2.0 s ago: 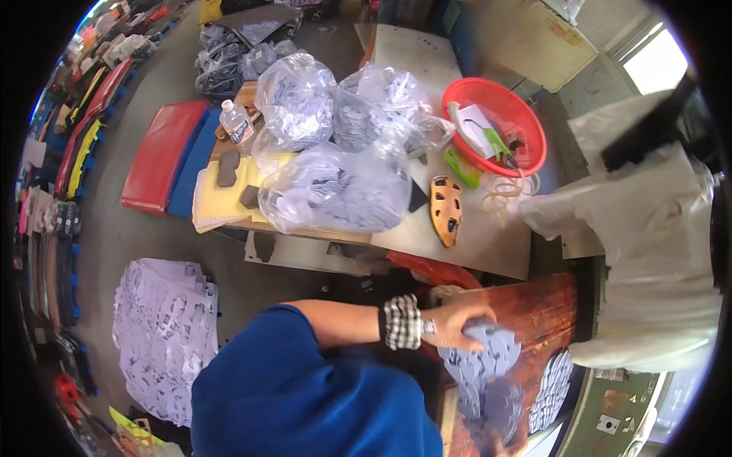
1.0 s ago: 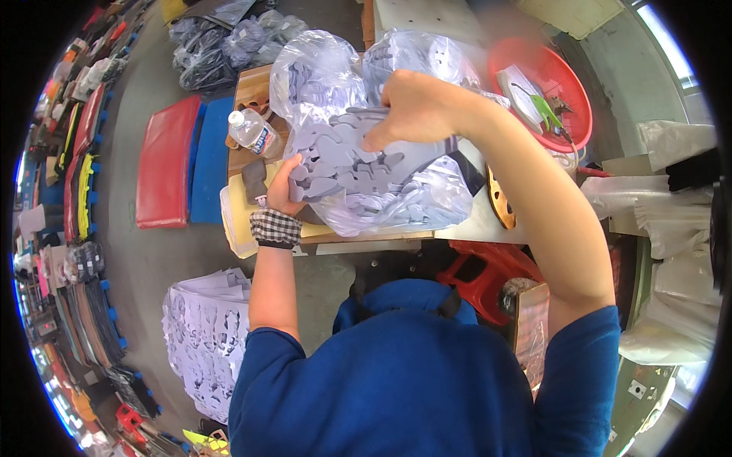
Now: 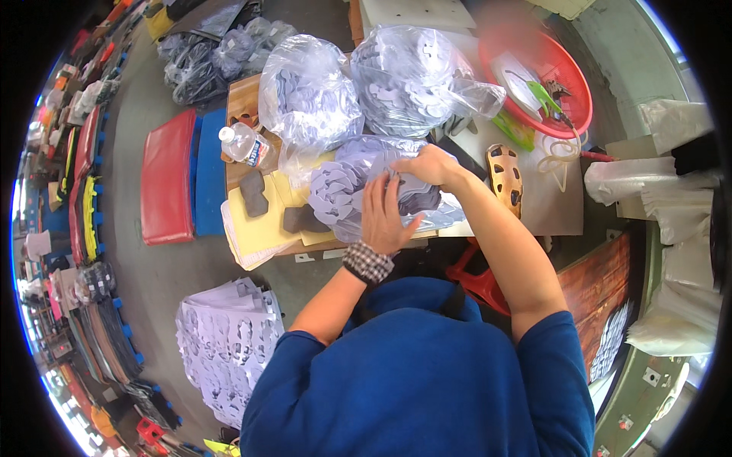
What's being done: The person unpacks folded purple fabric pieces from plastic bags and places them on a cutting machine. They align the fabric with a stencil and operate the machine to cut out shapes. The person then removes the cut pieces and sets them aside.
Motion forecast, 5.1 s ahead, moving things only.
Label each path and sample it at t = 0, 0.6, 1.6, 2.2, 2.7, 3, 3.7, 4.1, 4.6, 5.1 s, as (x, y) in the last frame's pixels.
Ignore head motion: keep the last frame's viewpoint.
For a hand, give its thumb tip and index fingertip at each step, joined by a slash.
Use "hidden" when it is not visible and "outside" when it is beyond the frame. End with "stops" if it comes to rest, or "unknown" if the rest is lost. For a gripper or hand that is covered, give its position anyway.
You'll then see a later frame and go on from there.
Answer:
stack of purple cut fabric pieces: (364, 189) (310, 157) (306, 166) (360, 181) (373, 195) (371, 208) (380, 184) (389, 181) (414, 184) (414, 184)
clear plastic bag of purple pieces: (417, 200) (417, 200) (401, 184) (418, 181) (416, 173) (406, 172) (392, 182) (407, 185) stops
left hand: (417, 216)/(395, 175) (306, 168)/(278, 155) (313, 178)/(277, 168) (381, 199)/(341, 173) (399, 215)/(374, 196) (397, 237)/(382, 227) (442, 199)/(420, 171) (454, 197)/(457, 171) (322, 183)/(319, 181) (280, 124)/(277, 125)
right hand: (392, 166)/(418, 171) (428, 213)/(415, 183) (450, 199)/(449, 205) (468, 181)/(453, 186) (446, 169)/(436, 165) (460, 137)/(435, 144) (529, 156)/(464, 138) (542, 176)/(498, 126) (537, 201)/(504, 148) (563, 201)/(528, 147)

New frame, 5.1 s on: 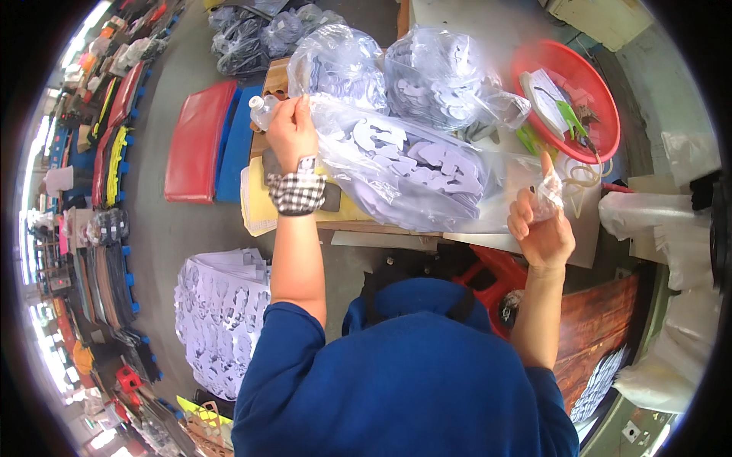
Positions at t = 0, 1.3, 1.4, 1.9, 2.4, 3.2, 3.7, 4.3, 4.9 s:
stack of purple cut fabric pieces: (598, 385) (598, 385) (598, 385) (598, 385) (598, 379) (565, 377) (568, 360) (578, 350) (565, 360)
clear plastic bag of purple pieces: (409, 169) (440, 187) (431, 187) (416, 179) stops
left hand: (304, 100)/(302, 101) (397, 191)/(404, 150) (366, 196)/(372, 155) (512, 307)/(528, 302) (590, 375)/(608, 370) (557, 361)/(585, 350) (571, 343)/(565, 310) (543, 354)/(549, 322) (546, 363)/(560, 325)
right hand: (565, 211)/(539, 156) (520, 248)/(527, 226) (514, 253)/(523, 233) (556, 360)/(564, 354) (593, 396)/(600, 397) (517, 410)/(533, 403) (528, 384)/(540, 377) (599, 350)/(608, 340) (590, 332)/(593, 323)

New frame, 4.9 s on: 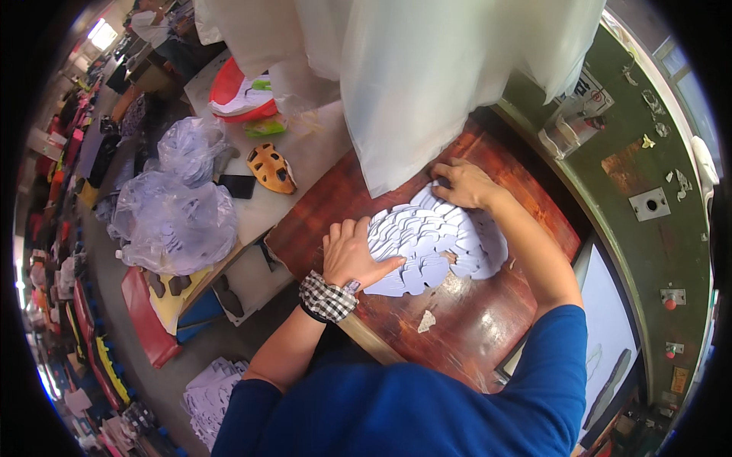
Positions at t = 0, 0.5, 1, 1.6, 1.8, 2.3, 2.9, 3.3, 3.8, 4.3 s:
stack of purple cut fabric pieces: (429, 240) (442, 317) (430, 344) (421, 308) (417, 308) (443, 283) (258, 245) (143, 239) (214, 230) (222, 234)
clear plastic bag of purple pieces: (175, 224) (175, 224) (175, 224) (175, 224) (175, 224) (175, 224) (175, 224) (175, 224) (175, 224) (147, 224)
left hand: (394, 262)/(364, 217) (396, 315)/(410, 263) (389, 338)/(415, 301) (365, 295)/(387, 259) (376, 284)/(388, 254) (380, 281)/(390, 256) (190, 283)/(180, 238) (131, 278)/(120, 258) (189, 248)/(190, 237) (197, 248)/(193, 236)
right hand: (436, 189)/(439, 179) (477, 342)/(485, 282) (456, 389)/(475, 353) (466, 344)/(485, 321) (462, 338)/(477, 313) (492, 310)/(503, 288) (307, 260)/(303, 206) (155, 222)/(146, 196) (218, 211)/(232, 194) (226, 212)/(226, 204)

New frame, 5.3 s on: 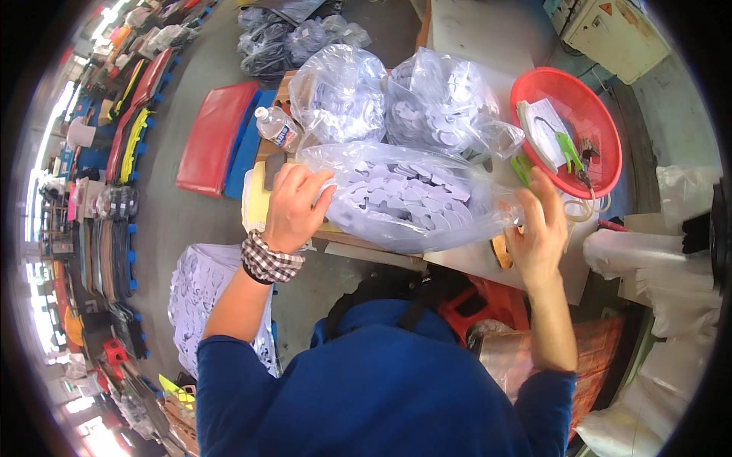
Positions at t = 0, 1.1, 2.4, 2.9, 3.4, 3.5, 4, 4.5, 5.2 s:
clear plastic bag of purple pieces: (406, 197) (332, 236) (359, 211) (362, 201) (376, 196) (373, 196) (369, 174) (387, 167) (367, 266)
clear plastic bag of purple pieces with label: (337, 95) (337, 95) (337, 95) (338, 84) (348, 81) (354, 89) (337, 83) (326, 146) (320, 192)
left hand: (327, 190)/(328, 175) (277, 160)/(285, 183) (347, 188)/(332, 176) (371, 109)/(357, 63) (405, 95)/(401, 54) (407, 108)/(415, 76) (316, 37)/(331, 49) (240, 112)/(275, 128) (422, 206)/(408, 198)
right hand: (508, 209)/(523, 194) (581, 170)/(569, 173) (497, 212)/(471, 229) (495, 225)/(468, 237) (483, 241)/(456, 247) (482, 242)/(456, 247) (499, 232)/(461, 247) (483, 214)/(451, 237) (439, 207)/(429, 190)

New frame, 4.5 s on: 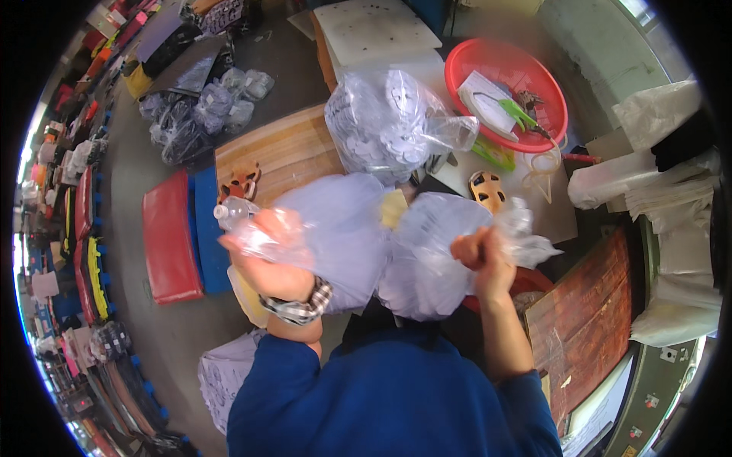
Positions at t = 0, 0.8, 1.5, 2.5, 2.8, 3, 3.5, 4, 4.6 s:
clear plastic bag of purple pieces: (435, 254) (436, 297) (440, 276) (443, 269) (442, 280) (448, 283) (440, 267) (440, 274) (433, 273)
clear plastic bag of purple pieces with label: (332, 238) (333, 274) (351, 250) (350, 251) (342, 262) (342, 265) (347, 246) (346, 254) (346, 262)
left hand: (222, 244)/(269, 244) (442, 248)/(425, 246) (424, 268)/(413, 227) (414, 255)/(406, 213) (426, 288)/(424, 262) (424, 299)/(425, 286) (417, 235)/(419, 210) (423, 221)/(411, 206) (394, 241)/(377, 245)
right hand: (498, 231)/(477, 261) (446, 234)/(422, 217) (406, 264)/(403, 243) (409, 230)/(407, 237) (421, 225)/(415, 221) (424, 240)/(424, 222) (414, 243)/(418, 221) (413, 280)/(408, 268) (430, 266)/(428, 257)

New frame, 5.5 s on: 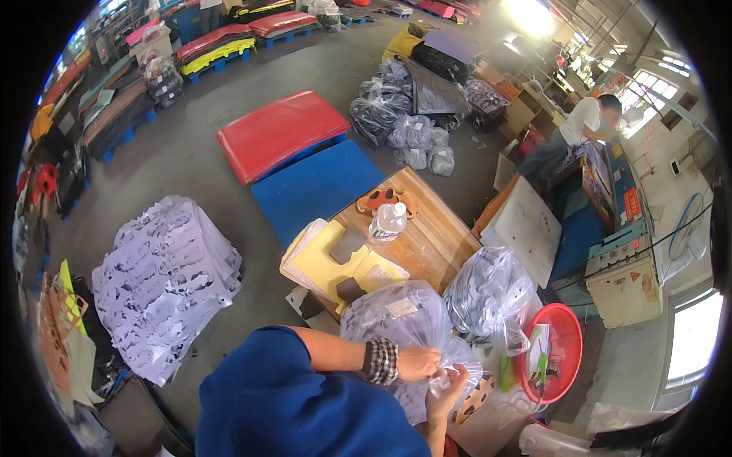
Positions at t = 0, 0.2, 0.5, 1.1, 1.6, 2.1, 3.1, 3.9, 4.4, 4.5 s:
clear plastic bag of purple pieces: (432, 391) (432, 391) (431, 395) (421, 386) (437, 379) (355, 392) (248, 211) (326, 212) stops
clear plastic bag of purple pieces with label: (396, 322) (396, 322) (396, 323) (394, 319) (394, 332) (318, 340) (201, 235) (294, 204) stops
left hand: (427, 379)/(429, 371) (431, 377)/(439, 369) (442, 369)/(444, 363) (388, 352)/(402, 344) (319, 379)/(324, 371) (249, 342)/(255, 335) (182, 291)/(181, 284) (182, 278)/(188, 278) (185, 261)/(191, 260) (188, 265)/(192, 265)
right hand: (436, 375)/(451, 368) (437, 377)/(451, 371) (433, 379)/(457, 370) (417, 358)/(429, 366) (426, 350)/(431, 366) (332, 373)/(339, 390) (210, 219)/(217, 225) (249, 190)/(250, 192) (144, 144)/(141, 149) (72, 169)/(75, 167)

